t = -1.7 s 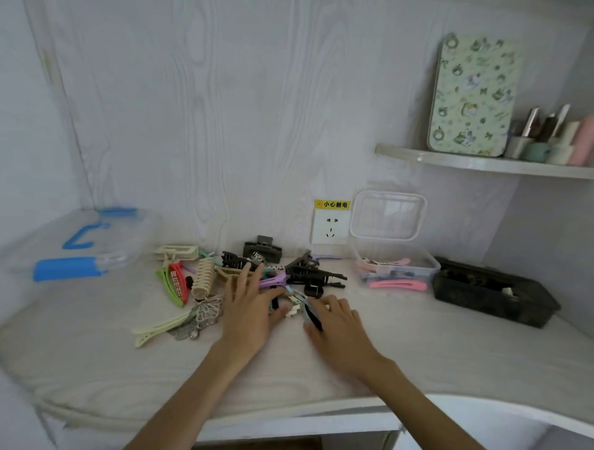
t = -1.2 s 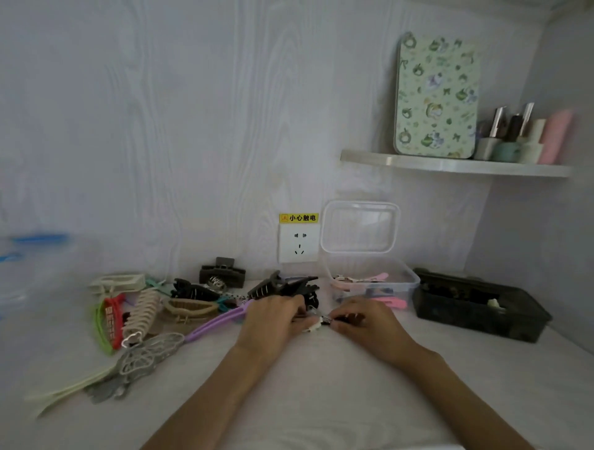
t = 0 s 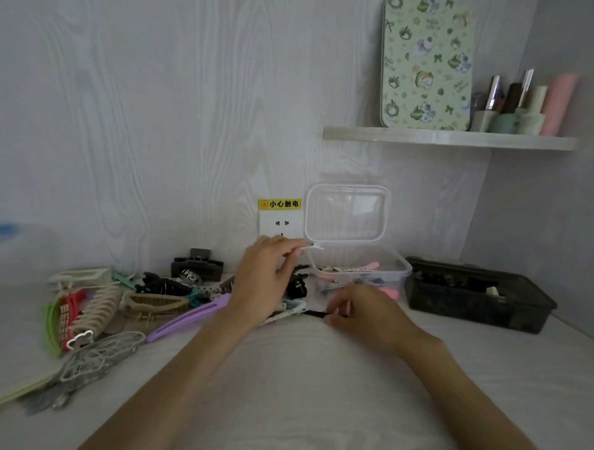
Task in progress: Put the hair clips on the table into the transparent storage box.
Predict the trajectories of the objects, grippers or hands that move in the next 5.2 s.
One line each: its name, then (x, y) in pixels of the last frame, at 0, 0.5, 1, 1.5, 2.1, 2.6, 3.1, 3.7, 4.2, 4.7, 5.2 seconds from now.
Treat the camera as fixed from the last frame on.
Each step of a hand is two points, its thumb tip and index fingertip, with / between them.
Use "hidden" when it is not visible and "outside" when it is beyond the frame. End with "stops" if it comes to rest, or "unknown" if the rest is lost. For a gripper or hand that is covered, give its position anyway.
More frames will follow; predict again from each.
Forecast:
slim brown hair clip: (260, 315) (260, 315) (260, 315) (260, 315) (260, 315) (260, 315) (260, 315) (233, 314) (217, 311) (217, 312) (278, 258)
slim light blue hair clip: (297, 316) (297, 316) (297, 316) (285, 317) (352, 246) hidden hidden hidden hidden hidden hidden
bunch of slim yellow, teal and black clips: (164, 374) (164, 374) (258, 320) (264, 322) (260, 302) (348, 241) (341, 270) (341, 270) (341, 270) (341, 270) hidden
slim black hair clip: (317, 314) (323, 283) hidden hidden hidden hidden hidden hidden hidden hidden hidden
left hand: (301, 252)/(310, 240) (282, 309)/(278, 291) (244, 335)/(263, 307) (260, 331)/(263, 321) (263, 302)/(268, 292) (349, 241)/(350, 233) (261, 288)/(270, 286) (233, 314)/(235, 307) (208, 315)/(214, 306) (210, 316)/(215, 306) (268, 259)/(276, 253)
right hand: (319, 317)/(323, 312) (332, 290)/(325, 284) (334, 258)/(331, 243) (278, 324)/(279, 317) (342, 247)/(336, 243) (383, 259)/(372, 243) (291, 293)/(282, 286) (293, 303)/(289, 305) (245, 298)/(238, 291) (243, 293)/(248, 293) (347, 256)/(341, 251)

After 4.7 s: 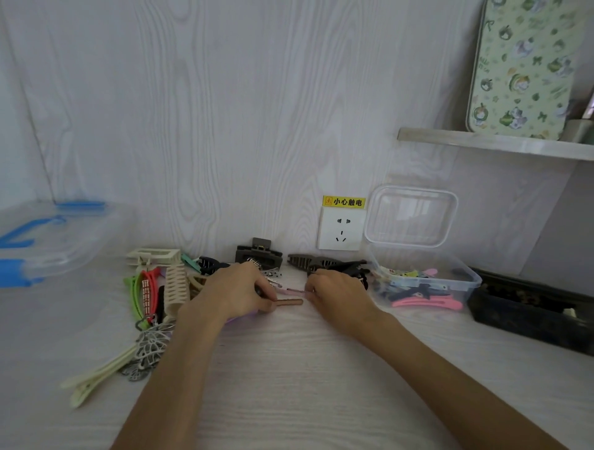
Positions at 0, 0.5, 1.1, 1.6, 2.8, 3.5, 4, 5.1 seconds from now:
long purple hair clip: (266, 312) (266, 312) (266, 312) (239, 308) (296, 287) (446, 257) (423, 284) (423, 284)
long teal hair clip: hidden hidden hidden (249, 284) (249, 284) (249, 284) (252, 280) (194, 266)
small silver claw clip: (253, 266) (253, 266) (253, 266) (253, 266) (253, 266) (253, 266) hidden (303, 298)
slim brown hair clip: (288, 302) (355, 257) hidden hidden hidden hidden hidden hidden
white spotted hair clip: hidden hidden hidden hidden hidden (279, 279) (279, 279) (320, 312)
left hand: (277, 305)/(281, 296) (341, 256)/(347, 251) (337, 273)/(341, 263) (230, 313)/(241, 298) (286, 290)/(300, 287) (432, 249)/(424, 223) (263, 279)/(267, 265) (299, 294)/(315, 272)
right hand: (307, 286)/(309, 287) (413, 260)/(406, 255) (396, 261)/(384, 252) (268, 302)/(261, 284) (357, 317)/(348, 309) (444, 269)/(438, 256) (436, 277)/(427, 263) (326, 313)/(321, 309)

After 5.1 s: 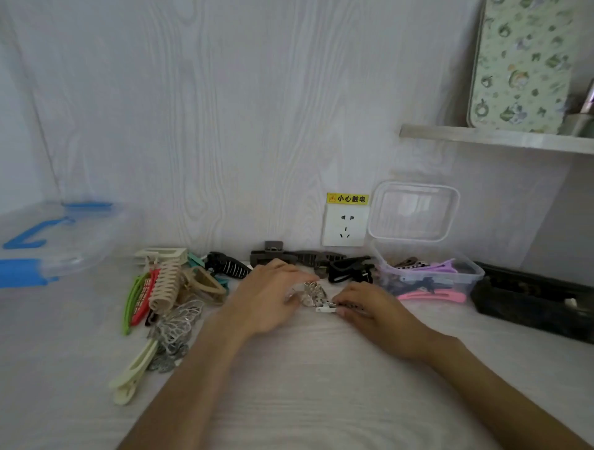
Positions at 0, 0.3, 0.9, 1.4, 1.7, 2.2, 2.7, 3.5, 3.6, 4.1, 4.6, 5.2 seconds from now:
long cream hair clip: (135, 371) (135, 371) (138, 369) (139, 367) (189, 339) (215, 267) (399, 228) (421, 267) stops
green and red long hair clips: (139, 299) (139, 299) (139, 299) (139, 299) (139, 299) (139, 299) (139, 299) (139, 299) (149, 288) (145, 287) (156, 289) (152, 282)
long black hair clip: hidden hidden hidden hidden hidden hidden (149, 305) (149, 305) (149, 305) (149, 305) (149, 305) (164, 305)
beige spiral claw clip: (166, 286) (166, 286) (166, 286) (166, 286) (166, 286) (166, 286) (166, 286) (166, 286) (166, 286) (214, 276) (225, 304) (225, 304)
tan curved claw clip: (204, 284) (204, 284) (204, 284) (204, 284) (204, 284) (204, 284) (204, 284) (204, 284) (212, 286) (237, 273) (248, 276) (263, 279)
black toothed claw clip: (227, 265) (227, 265) (227, 265) (227, 265) (227, 265) (227, 265) (227, 265) (227, 265) (228, 265) (231, 264) (235, 262) (246, 260)
white spotted hair clip: (328, 307) (352, 283) hidden hidden hidden hidden hidden hidden hidden hidden hidden hidden
left hand: (306, 290)/(321, 268) (311, 284)/(313, 257) (250, 284)/(267, 264) (164, 364)/(129, 357) (201, 342)/(192, 338) (197, 284)/(200, 263) (382, 241)/(375, 225) (135, 281)/(150, 265) (136, 296)/(145, 278) (148, 294)/(132, 293) (153, 294)/(136, 297) (139, 286)/(128, 291)
right hand: (334, 308)/(328, 304) (360, 290)/(352, 285) (368, 265)/(356, 257) (262, 285)/(267, 258) (271, 285)/(271, 286) (323, 293)/(320, 291) (448, 262)/(442, 250) (264, 282)/(253, 266) (195, 301)/(199, 268) (212, 284)/(219, 262) (225, 274)/(201, 263) (172, 284)/(167, 279)

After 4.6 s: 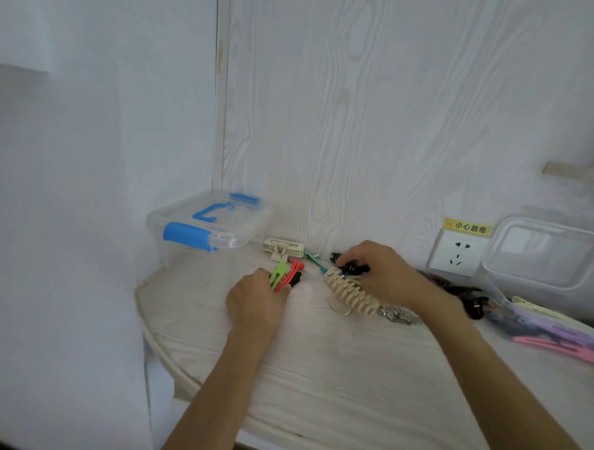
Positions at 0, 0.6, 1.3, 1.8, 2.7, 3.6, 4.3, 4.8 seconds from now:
green and red long hair clips: (286, 275) (284, 268) (298, 253) (475, 256) (539, 301) stops
long black hair clip: (295, 279) (293, 289) (311, 277) (588, 275) hidden hidden hidden hidden
long teal hair clip: (316, 262) (316, 262) (316, 262) (316, 262) (316, 262) (316, 262) (369, 284) (427, 309)
tan curved claw clip: (364, 284) (385, 296) stops
black toothed claw clip: (351, 266) (362, 272) stops
slim white hair clip: hidden hidden hidden (283, 292) (283, 292) hidden (300, 276) (312, 258)
small mint hair clip: hidden hidden hidden hidden hidden hidden (317, 257) (403, 231)
left hand: (287, 278)/(271, 278) (279, 269)/(267, 272) (293, 256)/(303, 267) (470, 259)/(474, 263) (510, 279)/(536, 273) (286, 265)/(283, 258) (309, 272)/(299, 270) (302, 258)/(305, 253)
right hand: (354, 275)/(333, 262) (300, 273)/(293, 268) (307, 269)/(308, 254) (579, 281)/(587, 265) outside (323, 272)/(321, 259) (320, 261)/(327, 263) (420, 236)/(411, 235)

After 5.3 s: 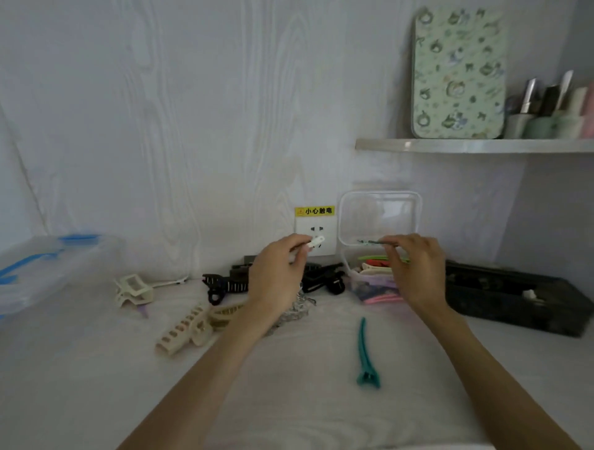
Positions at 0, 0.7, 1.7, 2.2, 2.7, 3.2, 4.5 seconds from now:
long teal hair clip: (366, 356) (352, 331) (381, 268) stops
cream rectangular claw clip: (135, 289) (135, 289) (135, 289) (135, 289) (139, 281) (121, 273) (116, 295)
small lilac hair clip: (143, 311) (143, 311) (143, 311) (143, 311) (154, 296) (140, 297) (367, 241)
left hand: (307, 242)/(313, 235) (366, 359)/(335, 348) (195, 262)/(205, 258) (139, 305)/(154, 280) (134, 307)/(145, 280) (116, 280)/(119, 288) (328, 279)/(332, 263)
right hand: (390, 246)/(384, 243) (359, 330)/(352, 321) (300, 265)/(289, 256) (176, 291)/(173, 273) (170, 287)/(179, 285) (144, 299)/(156, 301) (392, 247)/(380, 242)

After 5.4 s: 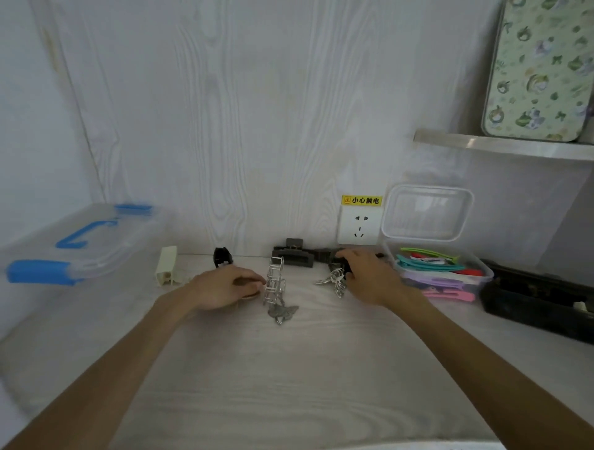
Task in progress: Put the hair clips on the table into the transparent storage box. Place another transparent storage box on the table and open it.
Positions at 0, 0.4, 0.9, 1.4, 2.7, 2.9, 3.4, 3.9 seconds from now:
tan curved claw clip: (246, 289) (241, 289) (236, 289) (231, 288) stops
dark rectangular claw clip: (293, 254) (293, 254) (293, 254) (288, 251) (254, 258) stops
black looped claw clip: (342, 264) (349, 255) (341, 265) (338, 286) stops
dark olive claw clip: (324, 255) (324, 255) (324, 255) (328, 253) (275, 278) stops
large silver metal claw clip: (277, 292) (277, 294) (282, 273) (281, 270) (281, 270) (281, 270) (281, 270) hidden
left hand: (263, 283)/(268, 282) (274, 277)/(280, 277) (264, 246)/(278, 252) (323, 261)/(329, 253) (408, 250)/(405, 227) (388, 261)/(391, 247) (146, 224)/(156, 208) (92, 225)/(93, 234)
right hand: (346, 272)/(337, 252) (336, 286)/(316, 260) (356, 260)/(351, 250) (358, 273)/(357, 256) (443, 247)/(425, 240) (447, 246)/(429, 236) (268, 227)/(251, 236) (145, 222)/(156, 244)

